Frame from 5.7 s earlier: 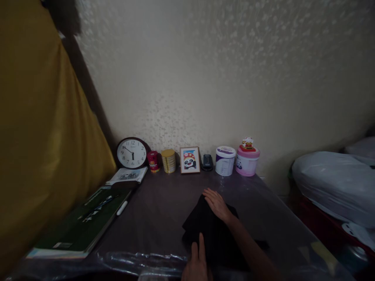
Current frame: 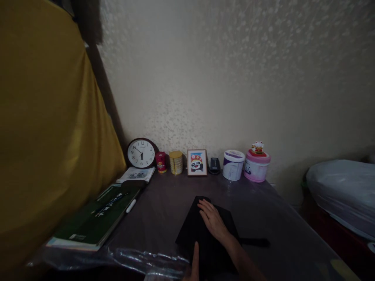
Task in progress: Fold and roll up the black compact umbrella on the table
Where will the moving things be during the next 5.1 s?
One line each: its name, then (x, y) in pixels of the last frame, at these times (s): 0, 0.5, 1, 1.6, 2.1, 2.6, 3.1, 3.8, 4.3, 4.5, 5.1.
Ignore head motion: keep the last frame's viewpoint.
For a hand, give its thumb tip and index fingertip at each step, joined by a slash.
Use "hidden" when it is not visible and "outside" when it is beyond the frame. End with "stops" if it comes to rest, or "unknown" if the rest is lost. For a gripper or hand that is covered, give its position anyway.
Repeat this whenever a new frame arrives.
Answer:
black compact umbrella: (207, 232) (209, 235) (214, 233) (217, 237) (213, 234) (210, 231) (206, 234) (207, 234) (205, 233) (205, 233) (206, 225)
right hand: (202, 211)/(197, 205) (194, 215)/(190, 214) (193, 251)/(184, 254) outside (240, 239)/(238, 238) (226, 219)/(221, 213) (192, 216)/(195, 209) (193, 221)/(189, 222) (201, 205)/(197, 200) (201, 197)/(199, 192) (196, 251)/(188, 245)

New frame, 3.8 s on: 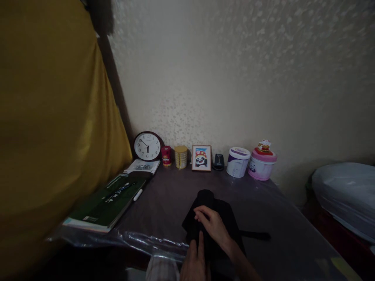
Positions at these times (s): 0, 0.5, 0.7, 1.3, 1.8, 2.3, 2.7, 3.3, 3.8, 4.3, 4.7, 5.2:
black compact umbrella: (211, 225) (209, 224) (208, 224) (210, 217) (208, 222) (211, 224) (213, 225) (213, 225) (210, 223) (215, 225) (213, 226) (208, 228)
left hand: (199, 265)/(200, 234) (198, 267)/(199, 233) (201, 267)/(198, 233) (207, 261)/(197, 234) (205, 266)/(197, 233) (206, 265)/(197, 234) (205, 262)/(196, 234) (205, 262)/(197, 235) (204, 268)/(201, 235) (204, 263)/(200, 234) stops
right hand: (198, 212)/(194, 213) (206, 198)/(201, 194) (206, 191)/(203, 186) (200, 239)/(192, 233) (225, 226)/(220, 219) (228, 213)/(227, 207) (234, 216)/(233, 215) (238, 221)/(236, 218) (222, 218)/(217, 215) (238, 219)/(236, 219) (226, 217)/(224, 212) (197, 214)/(201, 202)

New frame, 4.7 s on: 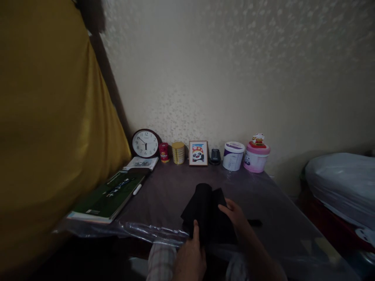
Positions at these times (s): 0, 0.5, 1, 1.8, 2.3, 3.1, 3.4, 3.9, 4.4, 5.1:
left hand: (200, 246)/(194, 222) (198, 247)/(193, 226) (197, 246)/(196, 220) (197, 246)/(191, 218) (198, 246)/(191, 225) (196, 240)/(186, 220) (196, 240)/(187, 220) (198, 242)/(189, 220) (196, 239)/(187, 219) (198, 242)/(188, 220)
right hand: (219, 205)/(218, 201) (193, 204)/(197, 193) (190, 202)/(189, 204) (201, 187)/(198, 185) (192, 222)/(184, 223) (211, 217)/(205, 211) (215, 207)/(210, 202) (214, 216)/(211, 206) (229, 208)/(226, 208) (209, 198)/(210, 193)

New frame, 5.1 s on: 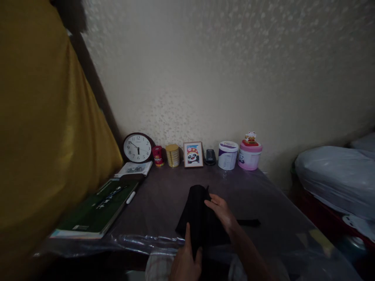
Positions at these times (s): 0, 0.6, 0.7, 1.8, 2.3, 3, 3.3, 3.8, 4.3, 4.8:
right hand: (206, 200)/(207, 195) (189, 204)/(188, 198) (190, 207)/(188, 200) (198, 189)/(196, 183) (215, 196)/(213, 191) (212, 214)/(213, 208) (202, 208)/(202, 202) (188, 212)/(188, 204) (186, 217)/(184, 209) (190, 217)/(184, 215)

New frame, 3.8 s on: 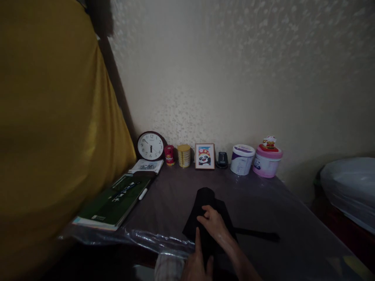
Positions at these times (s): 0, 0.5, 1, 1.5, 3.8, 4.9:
right hand: (200, 216)/(200, 208) (199, 222)/(196, 213) (203, 223)/(197, 219) (207, 198)/(201, 194) unknown

